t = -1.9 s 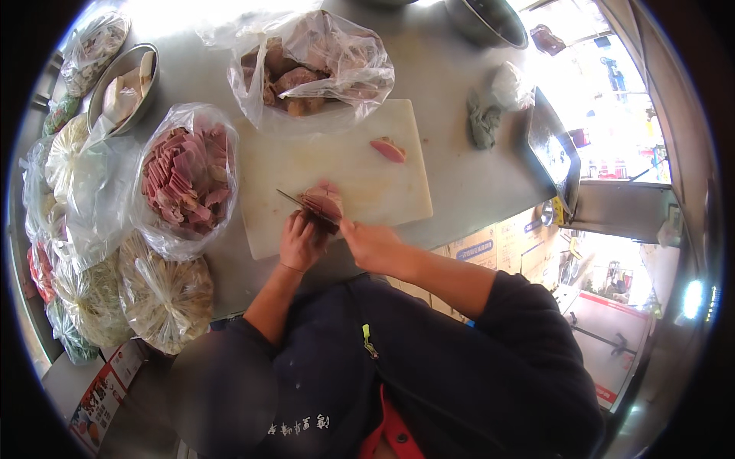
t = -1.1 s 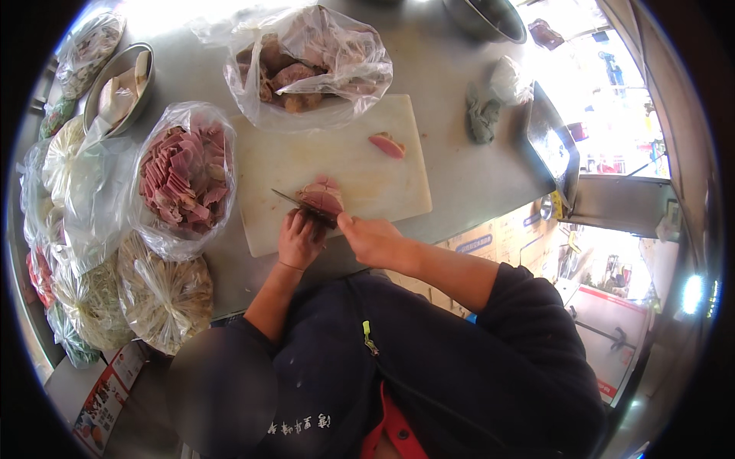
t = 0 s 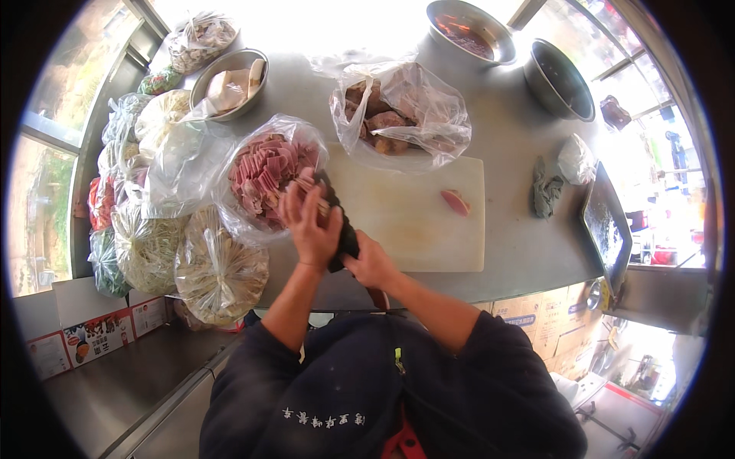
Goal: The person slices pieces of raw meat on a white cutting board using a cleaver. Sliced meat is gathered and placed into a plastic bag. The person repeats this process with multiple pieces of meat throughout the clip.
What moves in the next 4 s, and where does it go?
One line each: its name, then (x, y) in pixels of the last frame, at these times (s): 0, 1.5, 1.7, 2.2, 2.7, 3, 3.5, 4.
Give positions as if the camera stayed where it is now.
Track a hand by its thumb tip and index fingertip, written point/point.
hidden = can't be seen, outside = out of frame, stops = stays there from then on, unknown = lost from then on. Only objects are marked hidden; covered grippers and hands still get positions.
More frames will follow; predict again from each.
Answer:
steel cleaver with wooden handle: (338, 227) (439, 241) (418, 224) (395, 219) (390, 216) (387, 217) (382, 214) (377, 214)
small wedge of meat: (456, 202) (370, 232) (379, 238) (396, 244) (399, 238) (398, 239) (390, 247) (392, 240)
left hand: (335, 211)/(318, 189) (368, 254)/(369, 235) (369, 246)/(379, 232) (393, 248)/(397, 243) stops
right hand: (343, 257)/(349, 244) (441, 272)/(444, 262) (435, 254)/(438, 245) (427, 251)/(424, 241) (415, 252)/(415, 239) (413, 248)/(413, 235) (413, 243)/(407, 225) (407, 254)/(407, 239)

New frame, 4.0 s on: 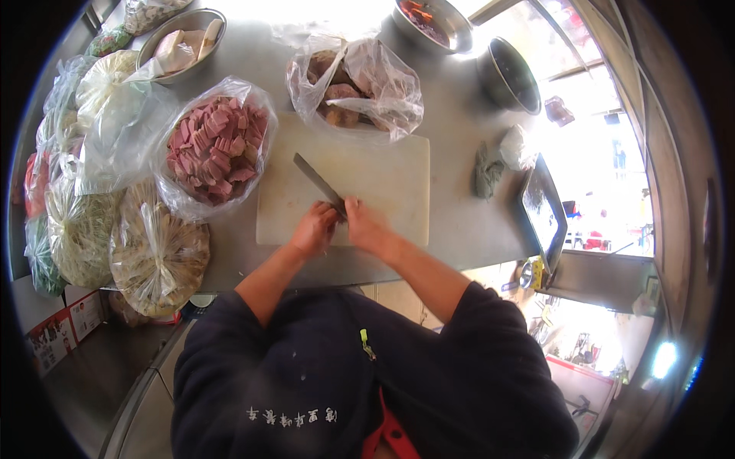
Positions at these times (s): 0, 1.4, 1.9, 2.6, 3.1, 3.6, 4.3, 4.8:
steel cleaver with wooden handle: (323, 186) (319, 193) (314, 193) (313, 196) (378, 215) (322, 211) (416, 210) (405, 206)
small wedge of meat: (338, 213) (325, 221) (342, 207) (341, 208) (336, 206) (312, 191) hidden hidden
left hand: (334, 223)/(341, 221) (323, 224)/(327, 221) (321, 226)/(327, 224) (318, 231)/(321, 228) (318, 216)/(320, 209) (326, 192)/(314, 175) (344, 131)/(346, 126) (292, 106)/(301, 89)
right hand: (354, 228)/(353, 213) (349, 227)/(348, 212) (342, 237)/(343, 225) (336, 231)/(340, 222) (387, 246)/(391, 240) (320, 241)/(328, 231) (421, 241)/(430, 236) (411, 241)/(418, 239)

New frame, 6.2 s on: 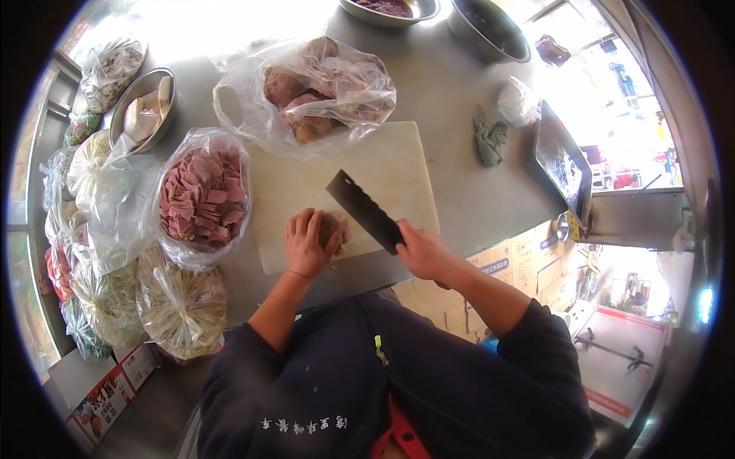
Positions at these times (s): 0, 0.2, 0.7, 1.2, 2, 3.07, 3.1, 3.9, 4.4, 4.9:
steel cleaver with wooden handle: (367, 213) (356, 216) (326, 194) (348, 219) (340, 200) (337, 199) (338, 199) (308, 226) (363, 191) (320, 223)
thick pink slab of meat: hidden hidden hidden hidden hidden hidden hidden (350, 207) (378, 180) (387, 192)
small pink end piece of meat: hidden hidden hidden (341, 174) (341, 174) (341, 174) (341, 174) (341, 174) (369, 151) (368, 151)
round pink slices of meat: hidden hidden hidden hidden hidden (356, 193) (357, 194) (364, 205) (390, 176) (393, 167)
left hand: (334, 235)/(320, 212) (339, 233)/(323, 215) (337, 231)/(323, 215) (332, 231)/(319, 216) (333, 245)/(312, 224) (328, 251)/(313, 229) (326, 251)/(312, 231) (326, 257)/(313, 240) (329, 238)/(313, 214) (321, 245)/(320, 231)
right hand: (400, 244)/(401, 230) (390, 248)/(391, 234) (354, 225)/(357, 210) (387, 253)/(385, 236) (379, 234)/(379, 218) (367, 228)/(368, 213) (370, 227)/(371, 211) (346, 257)/(342, 240) (394, 216)/(392, 208) (369, 249)/(360, 236)

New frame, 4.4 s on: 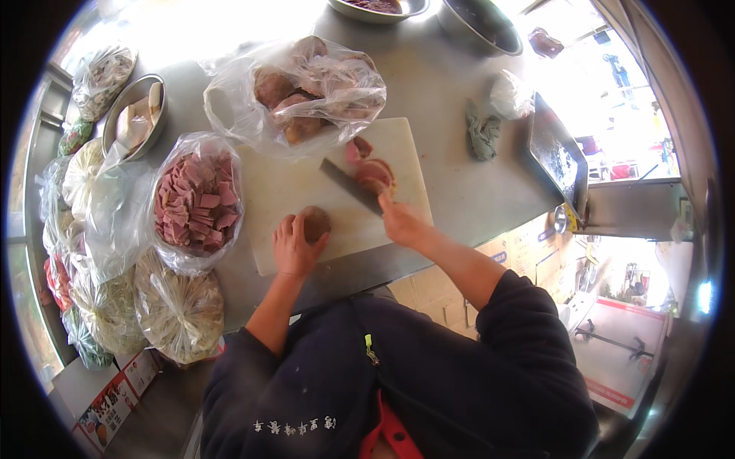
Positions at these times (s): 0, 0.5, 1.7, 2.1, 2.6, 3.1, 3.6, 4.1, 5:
steel cleaver with wooden handle: (355, 189) (313, 223) (320, 206) (309, 203) (310, 205) (310, 209) (306, 208) (307, 216) (302, 219)
large brownish chunk of meat: (314, 224) (316, 226) (328, 226) (328, 227) (329, 227) (326, 226) (327, 227) (327, 221) (327, 220)
left hand: (322, 237)/(305, 214) (315, 245)/(313, 231) (334, 244)/(333, 223) (329, 243)/(332, 223) (330, 241)/(332, 225) (329, 242)/(328, 229) (331, 243)/(329, 232) (330, 242)/(327, 236) (322, 246)/(324, 239)
right hand: (387, 213)/(384, 205) (362, 247)/(354, 235) (368, 230)/(359, 217) (356, 223)/(349, 211) (352, 229)/(347, 218) (351, 234)/(343, 218) (351, 236)/(342, 216) (351, 246)/(345, 230) (347, 249)/(338, 231)

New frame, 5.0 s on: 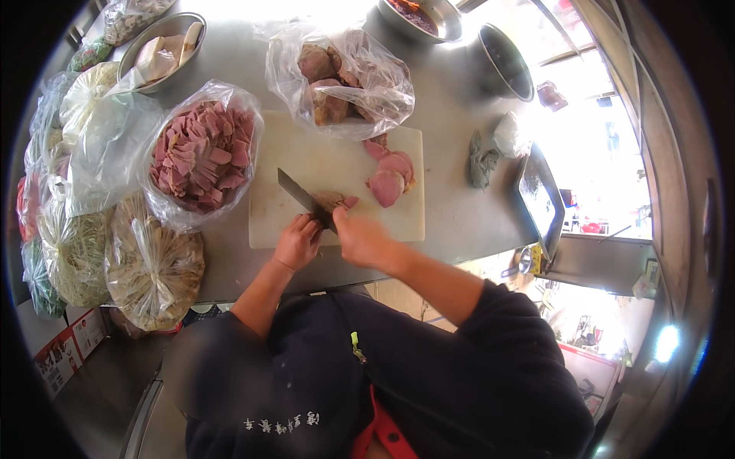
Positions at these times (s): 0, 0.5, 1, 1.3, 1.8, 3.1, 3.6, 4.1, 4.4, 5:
steel cleaver with wooden handle: (308, 200) (380, 201) (359, 212) (340, 210) (250, 186) (380, 204) (338, 191) (326, 191) stops
large brownish chunk of meat: (330, 208) (331, 206) (321, 201) (326, 202) (200, 148) hidden hidden hidden hidden hidden
thick pink slab of meat: (386, 187) (386, 187) (386, 187) (386, 187) (386, 187) (340, 218) (352, 215) stops
left hand: (319, 232)/(322, 226) (311, 216)/(310, 204) (338, 222)/(327, 193) (345, 214)/(334, 185) (221, 153)/(213, 132) (315, 237)/(314, 218) (342, 228)/(346, 208) (344, 229)/(347, 208) stops
right hand: (346, 239)/(341, 220) (389, 232)/(393, 220) (361, 243)/(365, 236) (345, 243)/(347, 235) (263, 222)/(266, 210) (406, 232)/(410, 224) (383, 207)/(374, 197) (371, 209)/(362, 194) (367, 207)/(354, 190) (362, 210)/(349, 190)

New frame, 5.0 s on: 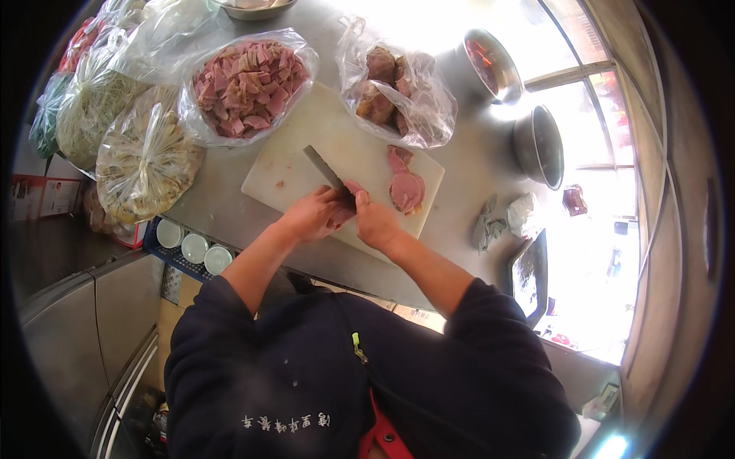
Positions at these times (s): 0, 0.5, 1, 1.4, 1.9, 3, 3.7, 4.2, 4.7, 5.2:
steel cleaver with wooden handle: (332, 177) (328, 170) (331, 180) (325, 173) (326, 181) (319, 176) (326, 174) (378, 210) (283, 128) (376, 215)
thick pink slab of meat: (345, 205) (339, 210) (345, 206) (341, 208) (347, 197) (347, 195) (349, 193) (351, 192) (277, 107) hidden
left hand: (335, 224)/(345, 205) (334, 217)/(339, 201) (335, 225)/(339, 212) (331, 230)/(338, 213) (334, 224)/(336, 212) (327, 223)/(334, 216) (323, 221)/(330, 212) (352, 208)/(338, 173) (297, 130)/(299, 102) (272, 87)/(275, 60)
right hand: (359, 209)/(355, 186) (361, 195)/(357, 175) (359, 213)/(356, 194) (354, 215)/(352, 193) (356, 216)/(355, 196) (350, 207)/(353, 192) (349, 204)/(355, 186) (379, 241)/(384, 234) (271, 167)/(277, 156) (362, 249)/(368, 243)

